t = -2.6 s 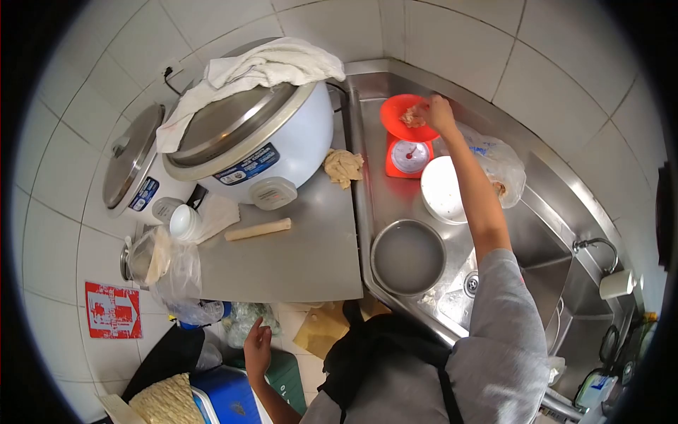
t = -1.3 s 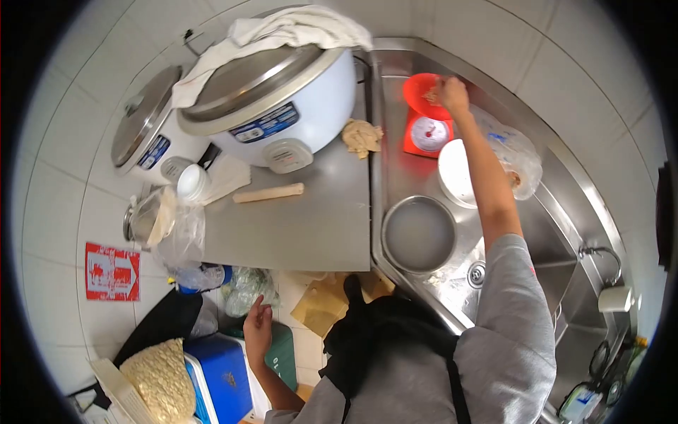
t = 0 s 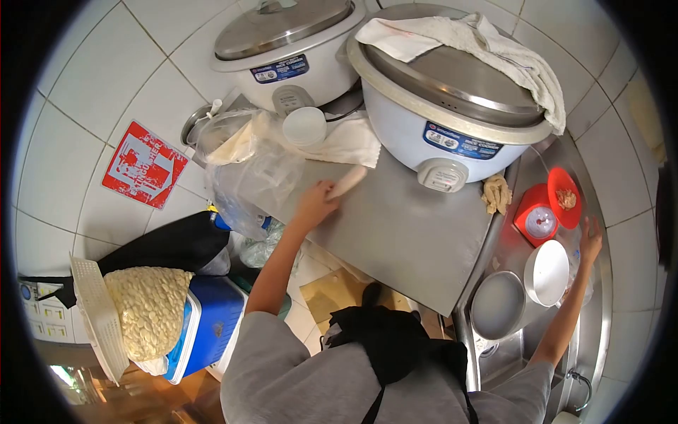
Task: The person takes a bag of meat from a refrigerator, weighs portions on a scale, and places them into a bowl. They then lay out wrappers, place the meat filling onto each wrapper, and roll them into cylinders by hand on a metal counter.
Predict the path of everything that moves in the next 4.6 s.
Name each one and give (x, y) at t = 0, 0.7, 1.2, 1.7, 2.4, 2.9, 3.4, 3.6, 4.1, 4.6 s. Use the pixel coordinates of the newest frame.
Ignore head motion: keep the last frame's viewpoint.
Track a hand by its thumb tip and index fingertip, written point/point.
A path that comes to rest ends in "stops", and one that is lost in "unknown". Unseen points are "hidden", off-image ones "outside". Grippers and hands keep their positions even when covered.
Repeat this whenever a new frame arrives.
finished spring roll: (346, 182) (309, 195) stops
single round white wrapper: hidden hidden hidden hidden hidden hidden (239, 137) (222, 126) (237, 125) (294, 141)
stack of pale wrappers: (239, 141) (246, 137) (250, 135) (227, 136) (254, 162) (262, 164) (234, 159) (224, 143) (222, 129) (240, 143)
clear plastic wrapper bag: (254, 180) (264, 170) (267, 171) (253, 168) (261, 183) (261, 184) (255, 192) (247, 186) (254, 175) (254, 175)
left hand: (340, 200)/(338, 186) (235, 143)/(234, 141) (233, 141)/(232, 139) (208, 110)/(210, 111) (256, 150)/(257, 152) (267, 169)/(268, 168) (223, 125)/(227, 126) (209, 108)/(213, 109) (185, 105)/(188, 107) (192, 119)/(193, 120)
right hand: (587, 216)/(594, 213) (587, 235)/(595, 236) (596, 237)/(601, 236) (433, 168)/(439, 161) (281, 187)/(290, 191) (276, 165)/(283, 168) (230, 140)/(248, 133) (213, 125)/(236, 113) (255, 126)/(269, 114) (352, 152)/(365, 147)

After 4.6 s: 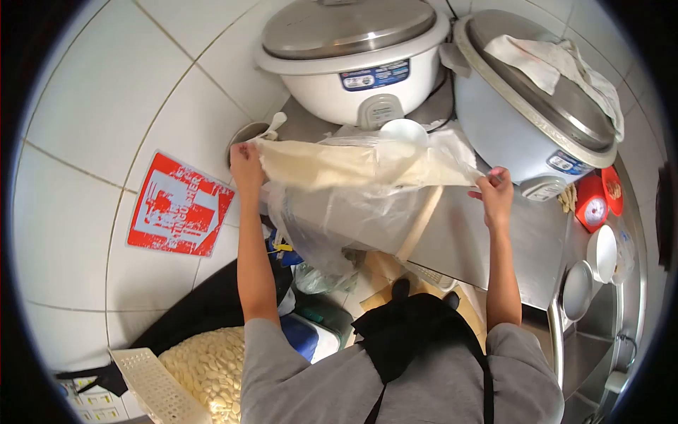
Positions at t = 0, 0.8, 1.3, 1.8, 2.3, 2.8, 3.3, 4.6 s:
single round white wrapper: (418, 165) (513, 250) (516, 257) (524, 247) (510, 264) (520, 240) (521, 245) (517, 248)
stack of pale wrappers: (312, 165) (329, 187) stops
left hand: (250, 141)/(248, 142) (451, 187)/(450, 182) (496, 291)/(500, 286) (520, 246)/(519, 242) (499, 290)/(507, 280) (517, 263)/(526, 248) (507, 281)/(524, 250) (535, 264)/(538, 246)
right hand: (479, 174)/(489, 168) (559, 249)/(563, 238) (549, 278)/(554, 269) (544, 285)/(546, 277) (543, 260)/(546, 254) (543, 257)/(549, 253) (525, 291)/(532, 286) (613, 178)/(618, 181)

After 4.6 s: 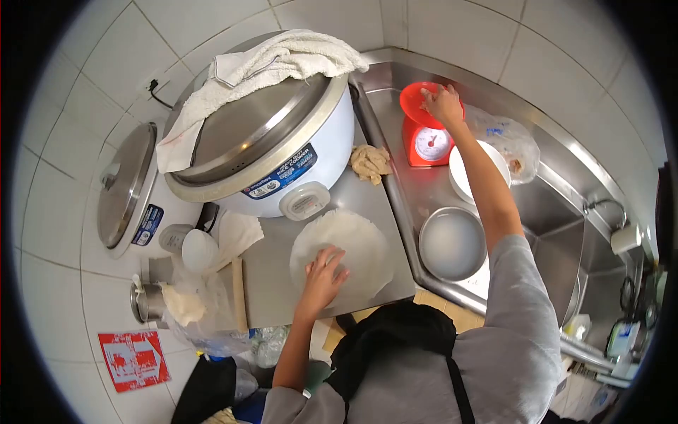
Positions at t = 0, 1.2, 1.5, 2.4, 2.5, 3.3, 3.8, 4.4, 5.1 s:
portion of meat filling: (428, 103) (419, 153) (336, 268) (344, 279) stops
left hand: (347, 271)/(342, 252) (346, 310)/(345, 296) (344, 318)/(344, 306) (341, 284)/(339, 259) (341, 284)/(339, 259) (347, 285)/(345, 264) (348, 285)/(345, 264) (335, 284)/(335, 266) (340, 284)/(339, 267)
right hand: (420, 94)/(434, 89) (413, 136)/(402, 135) (339, 282)/(325, 265) (353, 282)/(342, 267) (354, 282)/(343, 267) (358, 277)/(350, 265) (358, 279)/(350, 266) (351, 279)/(347, 270) (358, 279)/(350, 266)

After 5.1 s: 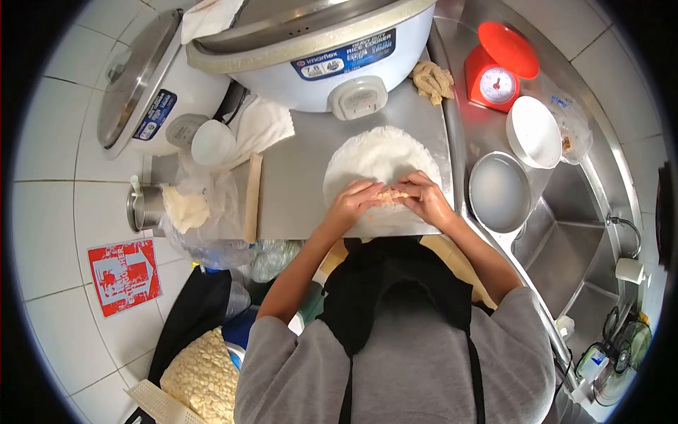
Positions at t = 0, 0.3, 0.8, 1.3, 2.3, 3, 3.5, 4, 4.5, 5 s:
portion of meat filling: (389, 195) (387, 194) (388, 196) (395, 199) (377, 196) (384, 196) (374, 196) (392, 196) (406, 194) (381, 196)
left hand: (379, 203)/(382, 182) (373, 202)/(374, 182) (368, 203)/(372, 181) (396, 202)/(396, 179) (356, 212)/(361, 181) (343, 207)/(339, 187) (358, 209)/(360, 182) (384, 205)/(385, 184) (403, 199)/(404, 182) (364, 207)/(366, 178)
right hand: (400, 200)/(395, 184) (403, 202)/(397, 184) (407, 200)/(403, 181) (409, 203)/(405, 182) (372, 205)/(369, 189) (353, 209)/(350, 186) (370, 207)/(364, 185) (411, 202)/(407, 183) (421, 201)/(415, 181) (383, 204)/(378, 184)

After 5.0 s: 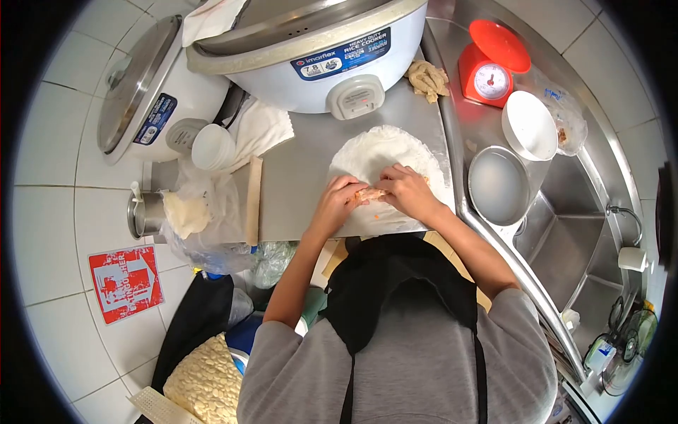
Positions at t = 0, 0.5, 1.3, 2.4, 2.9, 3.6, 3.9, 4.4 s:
portion of meat filling: (381, 193) (383, 191) (388, 191) (396, 191) (389, 193) stops
left hand: (365, 205)/(366, 176) (358, 209)/(362, 185) (351, 212)/(346, 185) (404, 195)/(403, 172) (419, 193)/(415, 174) (428, 198)/(423, 170) (408, 202)/(398, 174) (386, 205)/(381, 183)
right hand: (384, 201)/(378, 182) (368, 202)/(369, 185) (359, 202)/(359, 191) (421, 190)/(414, 172) (432, 187)/(427, 176) (447, 180)/(439, 166) (419, 193)/(412, 176) (394, 198)/(388, 182)

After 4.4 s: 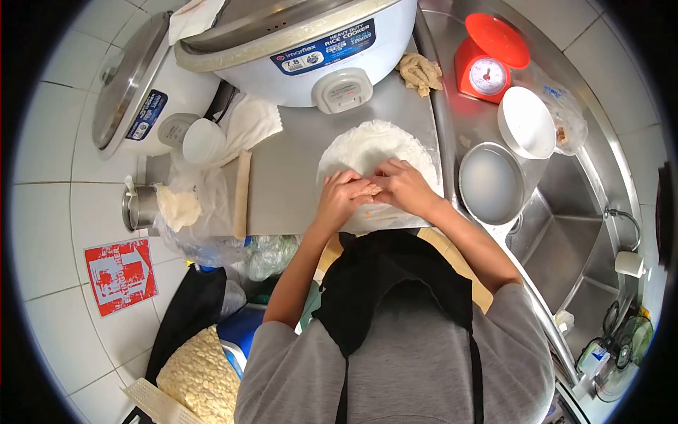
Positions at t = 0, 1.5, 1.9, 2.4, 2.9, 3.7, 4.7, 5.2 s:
single round white wrapper: (377, 171) (377, 171) (377, 171) (377, 171) (373, 172) (370, 152) (365, 154) (373, 151)
left hand: (372, 201)/(368, 178) (353, 203)/(350, 179) (352, 202)/(348, 180) (332, 210)/(325, 190) (341, 218)/(339, 210) (361, 169)/(359, 154) (375, 194)/(364, 158) (367, 168)/(365, 160)
right hand: (380, 193)/(375, 178) (410, 187)/(407, 170) (409, 183)/(409, 172) (418, 197)/(413, 186) (419, 188)/(416, 183) (394, 177)/(393, 158) (385, 155)/(380, 143) (391, 176)/(384, 160)

